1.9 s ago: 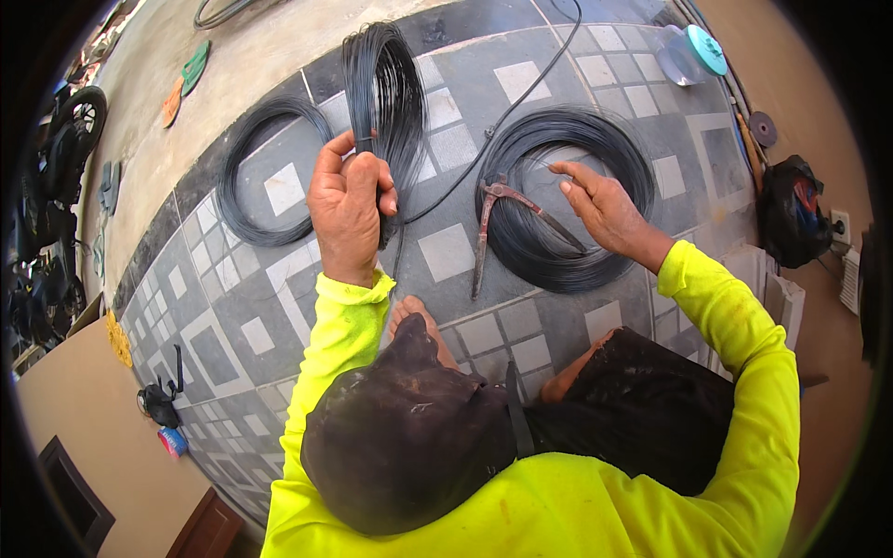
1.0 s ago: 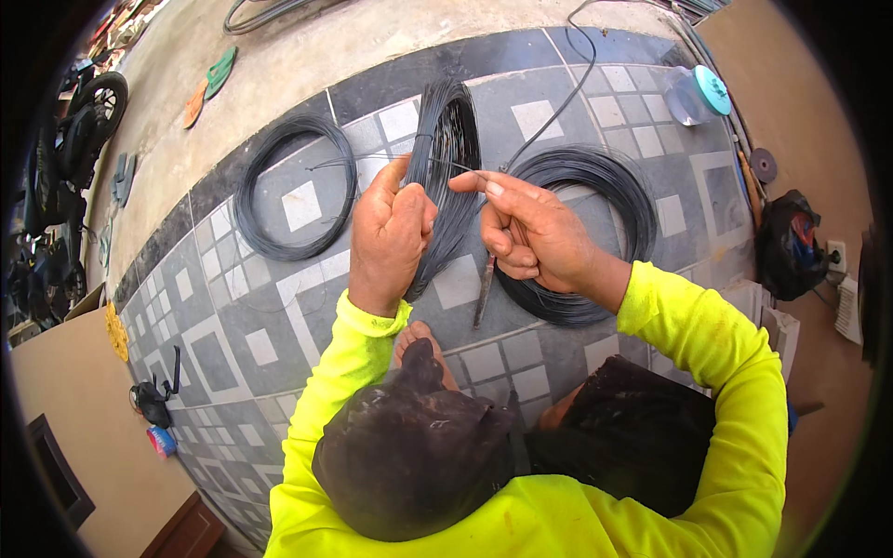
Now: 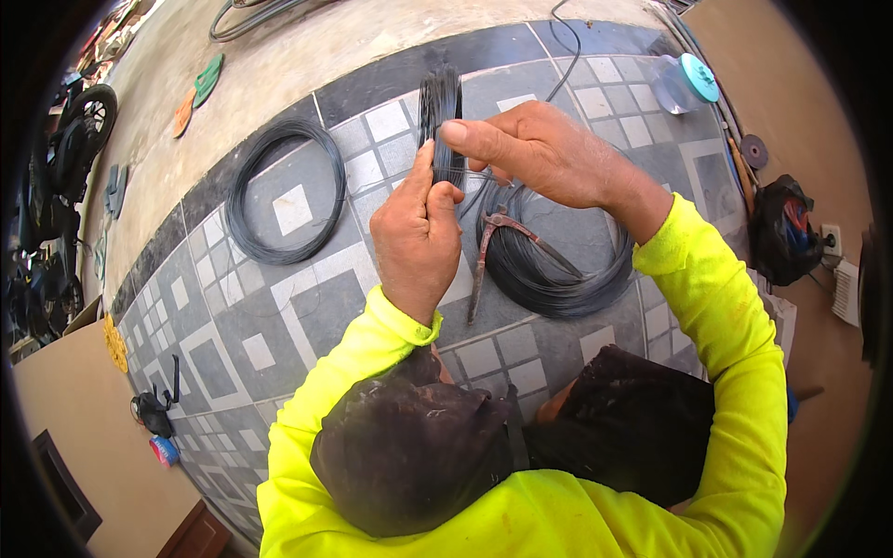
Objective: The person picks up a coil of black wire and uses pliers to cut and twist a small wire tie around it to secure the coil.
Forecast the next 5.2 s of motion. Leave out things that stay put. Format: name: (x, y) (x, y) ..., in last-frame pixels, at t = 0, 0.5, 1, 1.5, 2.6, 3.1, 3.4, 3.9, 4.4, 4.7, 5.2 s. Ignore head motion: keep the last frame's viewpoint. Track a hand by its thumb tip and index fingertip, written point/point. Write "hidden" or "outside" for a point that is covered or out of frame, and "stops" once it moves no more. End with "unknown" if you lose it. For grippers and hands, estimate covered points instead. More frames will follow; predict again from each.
coil of black wire: (441, 160) (434, 178) (438, 168) (441, 175) (444, 178) (446, 185) (443, 183) (435, 187) (422, 184) (425, 175) (421, 160)
red-handled pliers: (505, 247) (505, 247) (505, 247) (505, 247) (505, 247) (505, 247) (505, 247) (505, 247) (500, 247) (480, 317) (488, 238)
thin wire tie: (449, 169) (457, 165) (471, 181) (478, 190) (465, 195) (466, 203) (457, 224) (454, 205) (440, 190) (434, 171) (438, 158)
left hand: (442, 185)/(432, 149) (441, 174)/(458, 168) (443, 175)/(456, 193) (453, 183)/(463, 201) (453, 190)/(461, 214) (439, 196)/(459, 222) (434, 192)/(452, 220) (406, 189)/(433, 209) (389, 191)/(418, 186) (382, 169)/(410, 157) (396, 167)/(424, 159)
right hand: (458, 149)/(499, 177) (492, 181)/(492, 175) (516, 187)/(509, 172) (507, 190)/(505, 172) (479, 195)/(492, 210) (481, 186)/(492, 189) (485, 258)/(491, 254) (503, 206)/(501, 229) (537, 244)/(535, 231) (510, 313)/(502, 300) (519, 310)/(501, 278)

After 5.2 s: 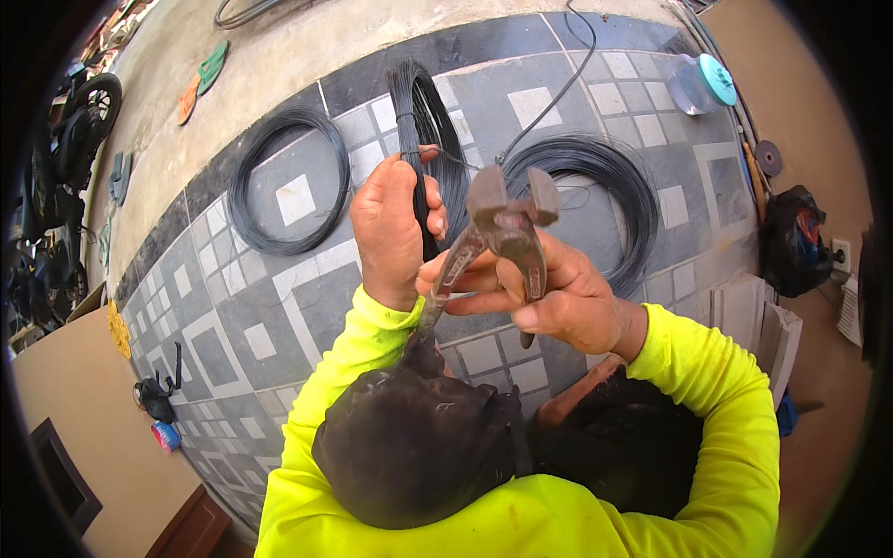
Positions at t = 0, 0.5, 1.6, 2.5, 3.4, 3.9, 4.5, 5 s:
coil of black wire: (426, 156) (427, 165) (430, 150) (420, 153) (446, 159) (439, 154) (454, 158) (449, 158)
red-handled pliers: (491, 254) (545, 210) (538, 142) (498, 198) (515, 267) (542, 250) (561, 256) (562, 201)
thin wire tie: (444, 155) (447, 154) (444, 163) (416, 169) (448, 193) (458, 183) (470, 194) (458, 189)
left hand: (399, 163)/(429, 155) (401, 161)/(430, 152) (425, 170)/(450, 168) (398, 180)/(424, 154) (433, 197)/(452, 173) (443, 195)/(453, 171) (455, 202)/(462, 176) (442, 198)/(456, 172)
right hand: (522, 321)/(504, 288) (549, 322)/(564, 285) (632, 151)/(592, 119) (556, 232)/(549, 219) (546, 335)/(559, 316) (600, 331)/(580, 273) (622, 304)/(622, 314) (666, 234)/(641, 167)

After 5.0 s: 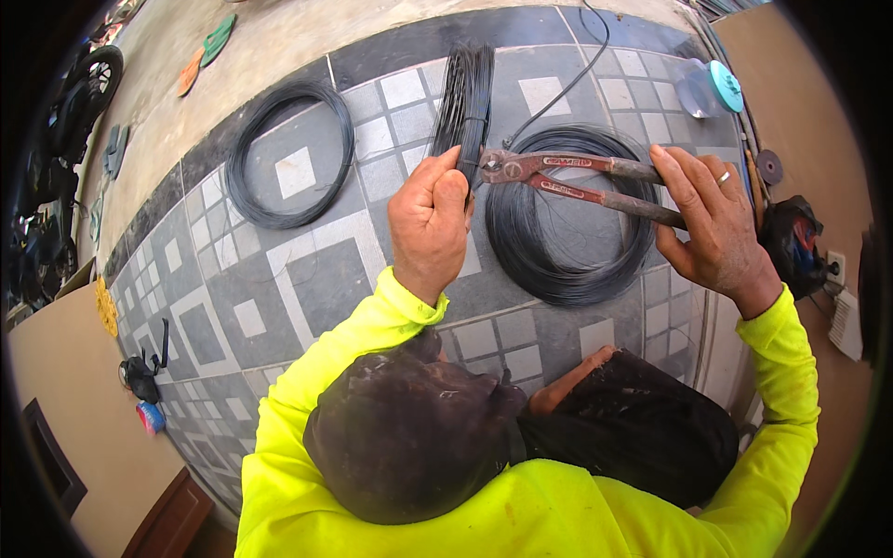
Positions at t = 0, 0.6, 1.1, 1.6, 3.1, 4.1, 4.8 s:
coil of black wire: (463, 131) (471, 133) (448, 143) (443, 145) (449, 152) (456, 137) (466, 143)
red-handled pliers: (579, 179) (569, 238) (597, 206) (523, 335) (532, 222) (502, 225) (502, 225)
thin wire tie: (470, 163) (485, 165) (431, 152) (421, 154) (443, 162) (472, 167) (498, 167)
left hand: (455, 169)/(469, 146) (466, 172)/(481, 153) (420, 160)/(445, 143) (408, 154)/(438, 144) (464, 189)/(468, 188) (503, 179)/(496, 180) (529, 183)/(514, 183)
right hand: (674, 223)/(655, 154) (617, 330)/(589, 277) (635, 256)/(639, 243) (586, 366)/(579, 359) (570, 300)/(542, 254) (487, 180)/(499, 172) (511, 183)/(520, 165)

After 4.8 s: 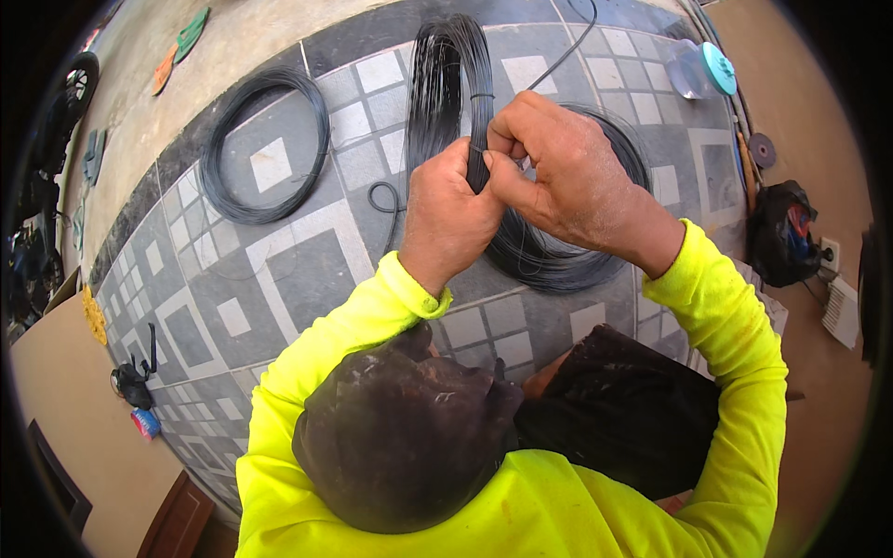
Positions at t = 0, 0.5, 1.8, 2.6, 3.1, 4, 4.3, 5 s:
thin wire tie: (481, 151) (506, 149) (498, 154) (486, 159) (479, 159) (482, 177) (535, 162) (514, 136)
left hand: (516, 167)/(499, 166) (519, 181)/(509, 182) (533, 172)/(520, 163) (511, 174)/(505, 174) (508, 180)/(504, 183) (473, 179)/(470, 184) (448, 162)/(448, 167) (471, 169)/(480, 158)
right hand: (496, 167)/(506, 148) (530, 121)/(538, 109) (521, 173)/(524, 155) (511, 169)/(506, 160) (500, 166)/(496, 167) (515, 165)/(513, 199) (563, 174)/(564, 205) (520, 145)/(507, 150)

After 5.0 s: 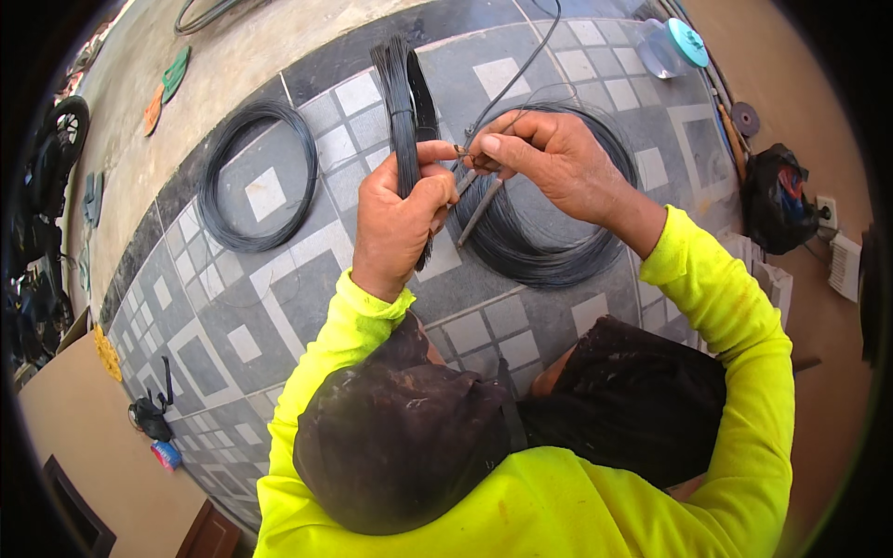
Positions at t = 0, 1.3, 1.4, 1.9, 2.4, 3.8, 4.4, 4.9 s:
coil of black wire: (409, 145) (412, 140) (419, 140) (406, 144) (401, 143) (397, 146) (361, 151) (389, 125)
thin wire tie: (481, 139) (471, 142) (464, 146) (472, 168) (484, 112) (454, 156) (553, 160) (547, 17)
left hand: (445, 177)/(453, 165) (479, 186)/(476, 194) (488, 191)/(480, 199) (464, 182)/(463, 179) (449, 169)/(451, 165) (442, 163)/(445, 165) (377, 147)/(376, 147) (382, 145)/(395, 148)
right hand: (487, 147)/(477, 153) (480, 186)/(464, 166) (475, 182)/(465, 166) (486, 159)/(488, 170) (474, 187)/(477, 172) (471, 172)/(499, 166) (610, 120)/(493, 128) (526, 71)/(513, 126)

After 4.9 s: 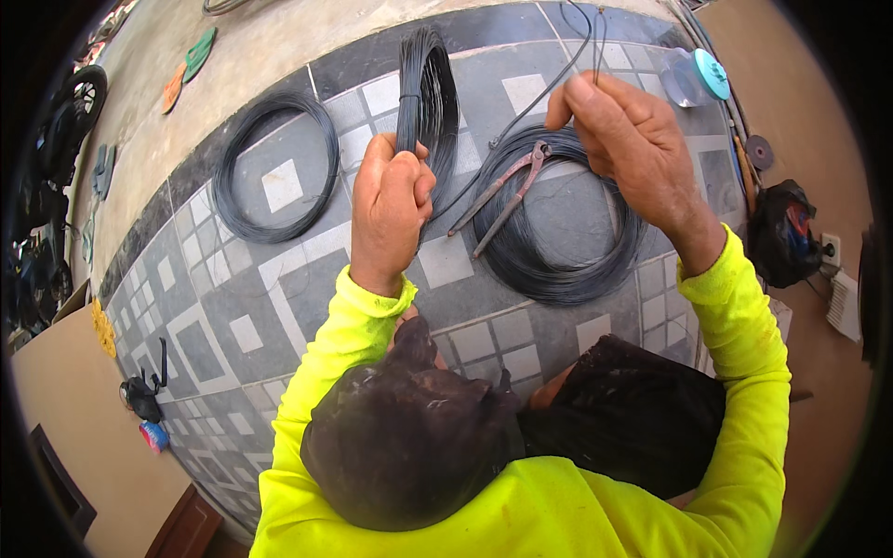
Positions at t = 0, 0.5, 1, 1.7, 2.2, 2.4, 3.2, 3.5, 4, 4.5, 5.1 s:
coil of black wire: (426, 131) (431, 142) (448, 141) (462, 138) (465, 135) (463, 135) (462, 138) (455, 136) stops
thin wire tie: (599, 49) (471, 198) (493, 190) (462, 149) (448, 166) (458, 163) (491, 176) (505, 179) (492, 178) (486, 173) (482, 172)
left hand: (418, 151)/(429, 155) (457, 173)/(466, 170) (492, 200)/(484, 200) (476, 195)/(487, 180) (481, 182)/(468, 120) (479, 184)/(467, 112) (471, 162)/(478, 178) (474, 157)/(477, 173) (478, 154)/(477, 172) (464, 162)/(462, 178) (463, 163)/(467, 182)
right hand: (574, 100)/(552, 149) (490, 209)/(497, 234) (523, 183)/(523, 188) (513, 176)/(501, 171) (500, 161)/(502, 176) (486, 157)/(503, 172) (513, 181)/(516, 171) (513, 198)/(520, 149) (516, 227)/(507, 165) (506, 177)/(499, 151) (499, 165)/(504, 186)

